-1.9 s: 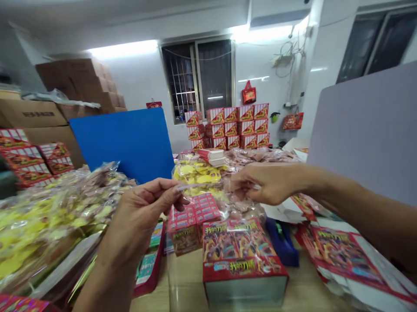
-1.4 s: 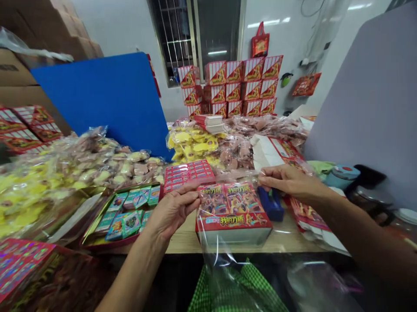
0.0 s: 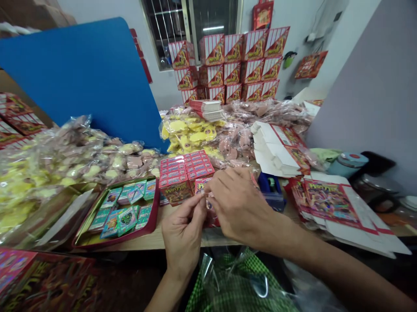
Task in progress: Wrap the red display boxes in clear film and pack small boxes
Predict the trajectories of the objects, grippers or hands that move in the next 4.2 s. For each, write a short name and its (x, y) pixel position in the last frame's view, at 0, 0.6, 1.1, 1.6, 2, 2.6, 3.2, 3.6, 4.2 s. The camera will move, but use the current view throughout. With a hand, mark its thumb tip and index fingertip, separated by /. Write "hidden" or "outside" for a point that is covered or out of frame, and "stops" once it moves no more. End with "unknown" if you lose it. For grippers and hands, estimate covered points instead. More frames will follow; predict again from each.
clear film bag: (238, 264) (240, 264) (187, 260) (190, 278) (189, 295) outside outside (158, 279) (162, 297)
left hand: (206, 201)/(208, 194) (188, 199)/(189, 194) (152, 209)/(151, 205) (175, 223)/(178, 223) (166, 263)/(170, 267) (149, 273)/(185, 273) (156, 243)/(157, 265) (154, 244)/(155, 266) (159, 241)/(163, 239)
right hand: (216, 196)/(213, 202) (221, 186)/(218, 188) (179, 202)/(178, 205) (196, 288)/(188, 283) (219, 297)/(207, 305) outside (207, 280)/(176, 290) (171, 231)/(180, 241) (170, 236)/(167, 249)

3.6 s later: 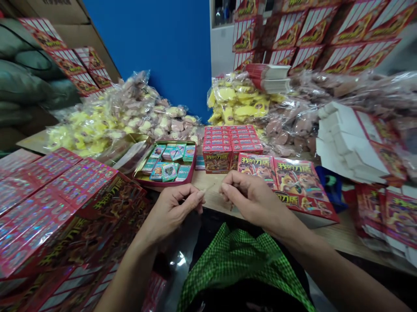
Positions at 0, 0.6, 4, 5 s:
clear film bag: (205, 221) (212, 235) (285, 108) (295, 142)
left hand: (204, 193)/(201, 211) (211, 191)/(214, 191) unknown
right hand: (221, 187)/(227, 199) (221, 190)/(216, 201) (315, 131)/(305, 143) (326, 161)/(320, 144)

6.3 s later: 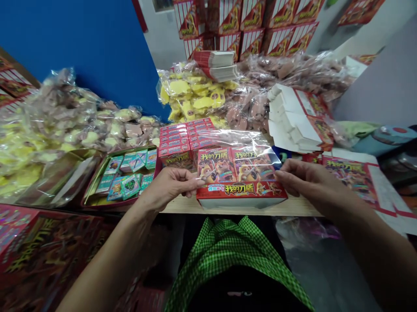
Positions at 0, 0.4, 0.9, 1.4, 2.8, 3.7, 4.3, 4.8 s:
red display box: (239, 178) (239, 178) (239, 178) (239, 178) (239, 178) (239, 180) (244, 205) (237, 203)
clear film bag: (238, 156) (236, 158) (238, 164) (240, 163) (235, 165) (237, 170) (243, 197) (236, 196)
left hand: (208, 184)/(194, 192) (204, 188)/(192, 196) (204, 191)/(192, 202) (207, 192)/(193, 201) (203, 193)/(186, 196) (216, 162)/(206, 159) (218, 177)/(207, 171) (212, 166)/(207, 165)
right hand: (273, 171)/(286, 183) (276, 178)/(288, 191) (274, 181)/(287, 192) (272, 180)/(285, 191) (274, 181)/(291, 195) (251, 157)/(256, 154) (258, 167)/(258, 170) (251, 161)/(256, 164)

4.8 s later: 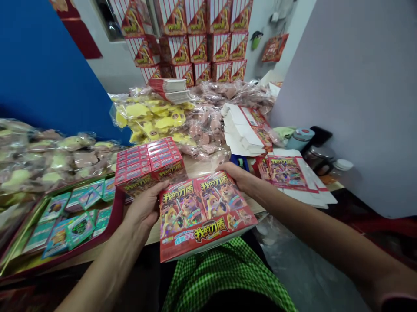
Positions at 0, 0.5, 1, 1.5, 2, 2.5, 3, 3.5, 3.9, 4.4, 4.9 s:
red display box: (202, 215) (206, 233) (202, 202) (203, 201) (203, 202) (200, 194) (200, 193) (192, 194) (189, 192) (186, 192) (190, 184)
clear film bag: (202, 208) (206, 226) (203, 196) (203, 196) (203, 198) (201, 193) (203, 194) (196, 195) (196, 193) (194, 193) (196, 185)
left hand: (173, 184)/(170, 184) (171, 199)/(176, 189) (180, 208)/(166, 180) (175, 181)/(170, 181) (166, 178)/(162, 178) (171, 215)/(172, 211) (167, 201)/(165, 205) (168, 198)/(165, 201) (151, 213)/(160, 227) (155, 206)/(162, 210) (159, 206)/(167, 208)
right hand: (212, 171)/(217, 173) (217, 176)/(216, 180) (228, 187)/(219, 175) (211, 164)/(215, 165) (212, 164)/(220, 165) (232, 190)/(234, 197) (230, 180)/(237, 187) (219, 178)/(210, 164) (170, 199)/(168, 208) (166, 200)/(167, 211) (165, 204)/(160, 212)

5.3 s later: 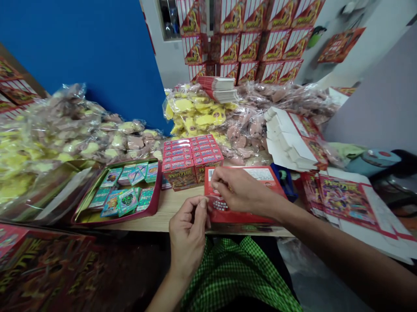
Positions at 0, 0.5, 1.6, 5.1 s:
left hand: (207, 198)/(210, 207) (210, 203)/(212, 205) (219, 195)/(203, 178) unknown
right hand: (219, 185)/(219, 189) (211, 209)/(207, 207) unknown

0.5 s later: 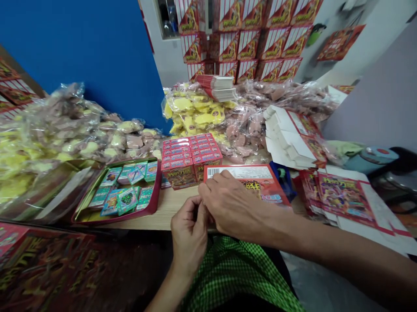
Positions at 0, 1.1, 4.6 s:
left hand: (209, 201)/(211, 204) (218, 194)/(203, 177) unknown

